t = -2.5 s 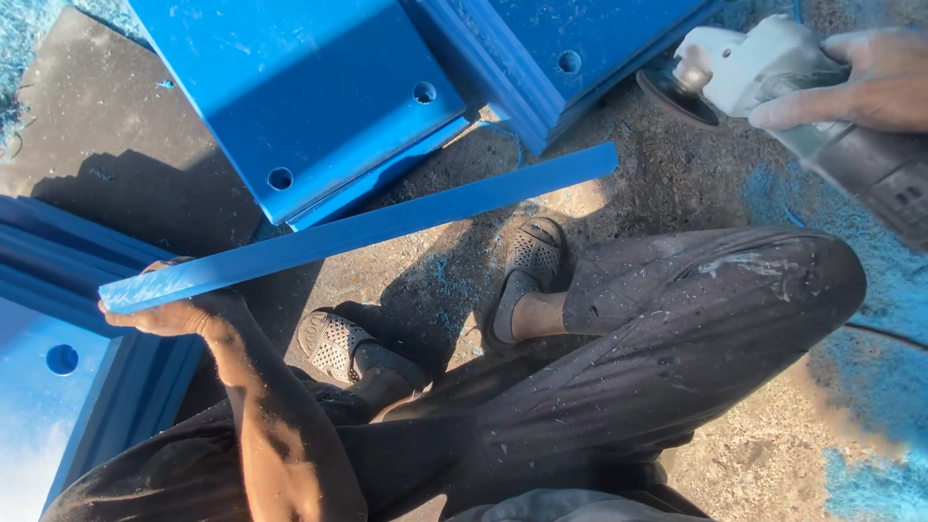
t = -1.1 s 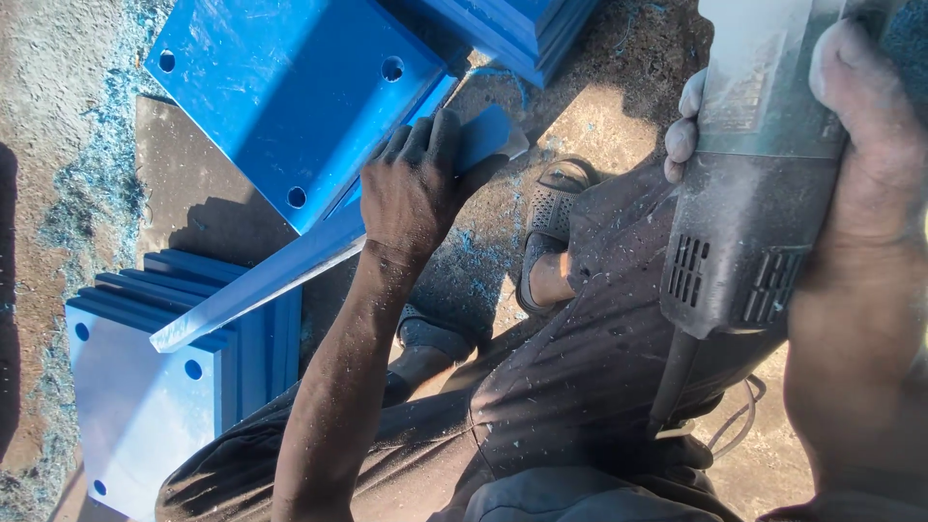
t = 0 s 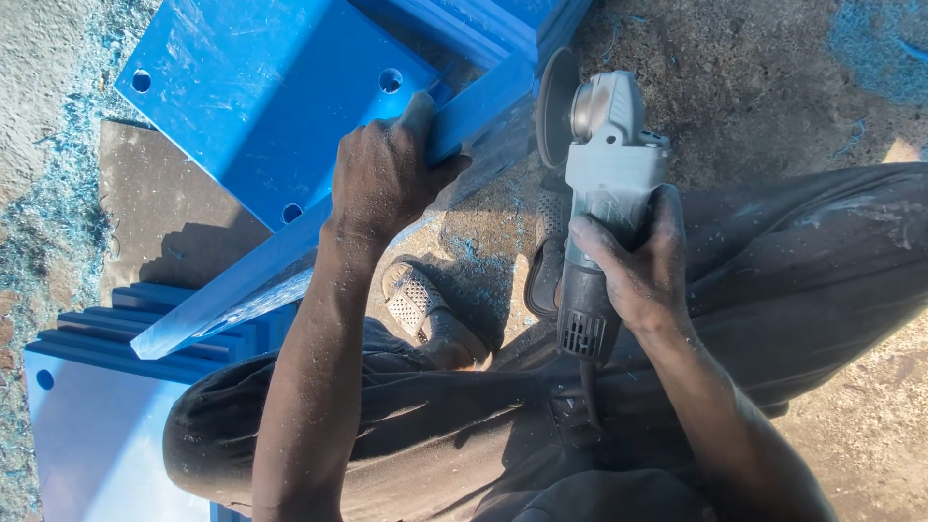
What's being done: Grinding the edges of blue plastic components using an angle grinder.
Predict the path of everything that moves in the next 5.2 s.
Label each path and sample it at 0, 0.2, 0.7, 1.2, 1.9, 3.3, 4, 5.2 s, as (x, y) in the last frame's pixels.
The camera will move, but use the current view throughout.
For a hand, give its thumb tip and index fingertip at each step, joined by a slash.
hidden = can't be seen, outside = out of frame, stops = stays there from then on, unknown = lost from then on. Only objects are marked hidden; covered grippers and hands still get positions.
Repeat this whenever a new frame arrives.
grey corded angle grinder: (606, 203) (606, 204) (605, 198) (601, 194) (706, 150) (652, 171) (653, 170) (732, 164)
blue plastic plate with corner holes: (334, 229) (336, 226) (341, 226) (343, 229) (352, 217) (364, 204) (362, 214) (307, 279)
left hand: (466, 163)/(426, 122) (470, 162)/(428, 121) (468, 167)/(423, 106) (469, 171)/(424, 112) (472, 152)/(416, 119) (499, 139)/(449, 88) (486, 144)/(439, 110) (435, 245)/(364, 217)
right hand: (582, 229)/(616, 195) (582, 231)/(612, 197) (582, 224)/(612, 191) (581, 220)/(608, 181) (697, 163)/(668, 130) (636, 189)/(630, 162) (634, 173)/(646, 146) (760, 129)/(705, 147)

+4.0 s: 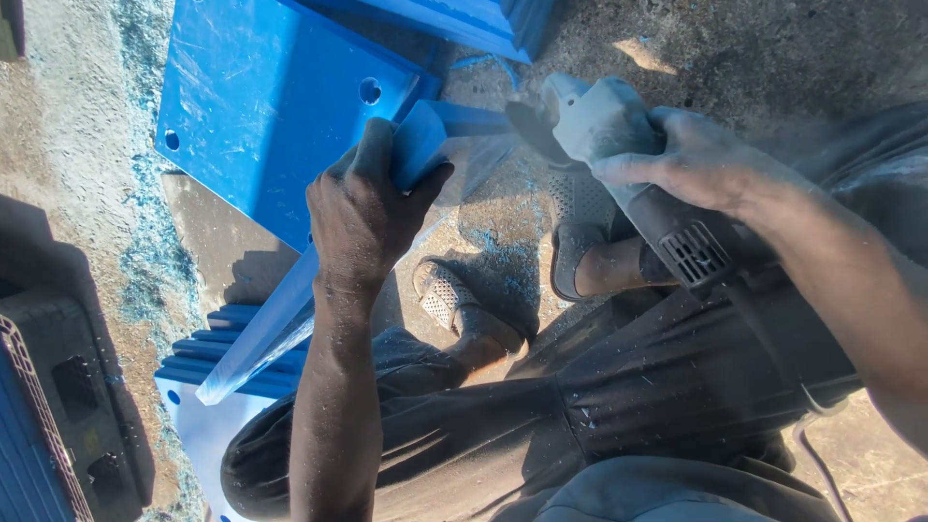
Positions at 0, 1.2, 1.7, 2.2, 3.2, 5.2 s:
grey corded angle grinder: (631, 167) (713, 151) (680, 90) (647, 84) (588, 107) hidden
blue plastic plate with corner holes: (336, 249) (280, 322) (233, 192) (217, 149) (295, 162) (352, 165)
left hand: (449, 167)/(397, 143) (410, 270)/(341, 251) (114, 309)/(105, 296) (80, 251)/(97, 244) (411, 242)/(388, 203) (392, 193)/(370, 170)
right hand: (608, 173)/(625, 142) (734, 113)/(686, 136) (697, 67)/(657, 87) (657, 61)/(632, 78) (584, 91)/(573, 106) unknown

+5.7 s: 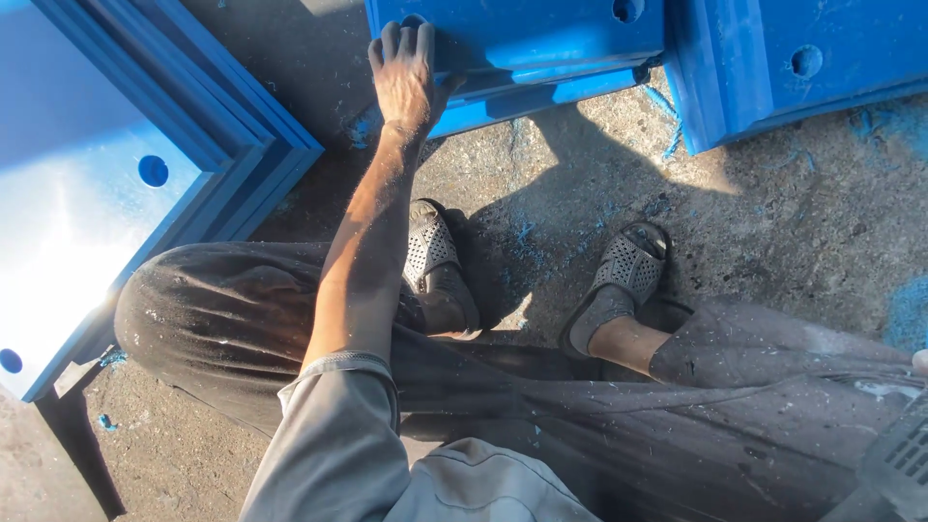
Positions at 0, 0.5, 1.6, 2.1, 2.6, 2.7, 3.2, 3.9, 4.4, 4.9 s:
grey corded angle grinder: hidden (891, 303) (435, 201) (450, 183) (451, 187) (454, 178) (462, 178) (467, 172) (470, 177) (497, 176)
blue plastic plate with corner holes: (522, 26) (511, 27) (693, 56) stops
left hand: (459, 77)/(425, 23) (436, 93)/(445, 45) (378, 261)/(401, 210) (404, 239)/(419, 192) (408, 248)/(419, 202) (407, 247)/(416, 200) (417, 244)/(421, 202) (422, 238)/(423, 201) (421, 246)/(420, 209) (440, 238)/(442, 196)

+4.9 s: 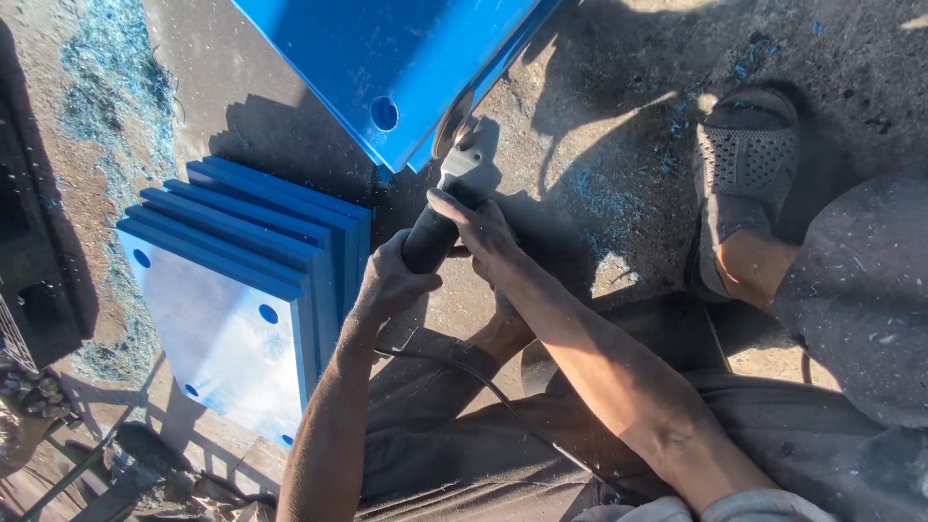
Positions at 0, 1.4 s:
grey corded angle grinder: (450, 196) (504, 135)
left hand: (436, 282)/(424, 241) (494, 232)/(480, 186)
right hand: (434, 195)/(437, 194) (478, 145)/(484, 129)

